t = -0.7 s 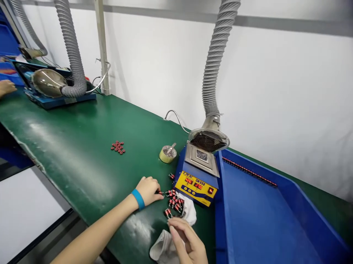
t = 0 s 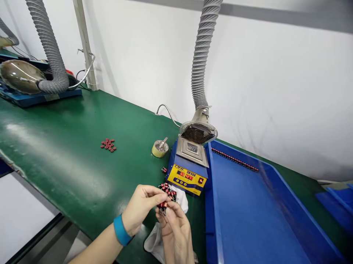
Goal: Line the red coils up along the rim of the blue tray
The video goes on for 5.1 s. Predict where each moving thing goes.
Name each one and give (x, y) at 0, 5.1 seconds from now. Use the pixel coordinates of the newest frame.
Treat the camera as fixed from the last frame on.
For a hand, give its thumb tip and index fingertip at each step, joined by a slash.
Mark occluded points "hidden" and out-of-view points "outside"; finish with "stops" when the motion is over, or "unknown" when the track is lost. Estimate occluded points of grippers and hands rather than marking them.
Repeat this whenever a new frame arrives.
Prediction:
pair of red coils: (163, 205) (214, 150)
right hand: (168, 208)/(168, 203) (217, 148)/(216, 149)

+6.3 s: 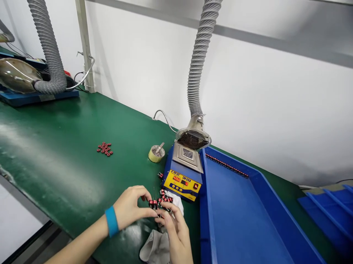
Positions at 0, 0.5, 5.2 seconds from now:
pair of red coils: (153, 205) (154, 219) (211, 158)
left hand: (156, 213)/(150, 204) (164, 201)/(161, 209) unknown
right hand: (165, 213)/(162, 207) (159, 221)/(159, 217) (212, 157)/(211, 157)

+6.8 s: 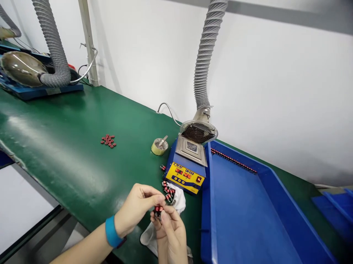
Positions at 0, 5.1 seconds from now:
left hand: (167, 197)/(166, 204) (158, 210)/(162, 205)
right hand: (163, 211)/(162, 208) (184, 234)/(180, 223)

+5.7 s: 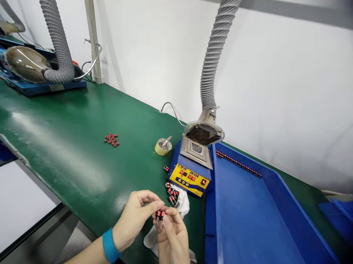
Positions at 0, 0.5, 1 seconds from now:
left hand: (166, 202)/(162, 207) (171, 203)/(172, 212) (169, 204)/(168, 201)

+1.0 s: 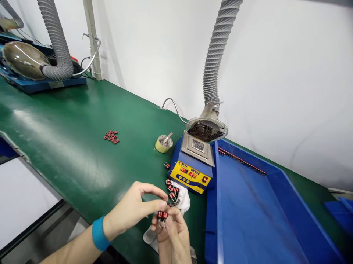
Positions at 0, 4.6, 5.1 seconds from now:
pair of red coils: (163, 216) (235, 157) hidden
right hand: (168, 216)/(166, 214) (233, 155)/(232, 157) (235, 184)/(233, 181)

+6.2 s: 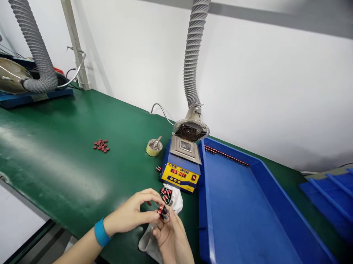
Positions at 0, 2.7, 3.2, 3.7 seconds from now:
red coil: (159, 169) (154, 176) (160, 208) (156, 218)
red coil: (161, 210) (124, 177) stops
red coil: hidden (162, 211) (163, 209) (162, 218)
grey work glove: (148, 243) hidden (193, 240) (193, 240)
left hand: (161, 216)/(166, 209) (155, 181)/(156, 177) (163, 211)/(168, 203) (156, 186)/(154, 191)

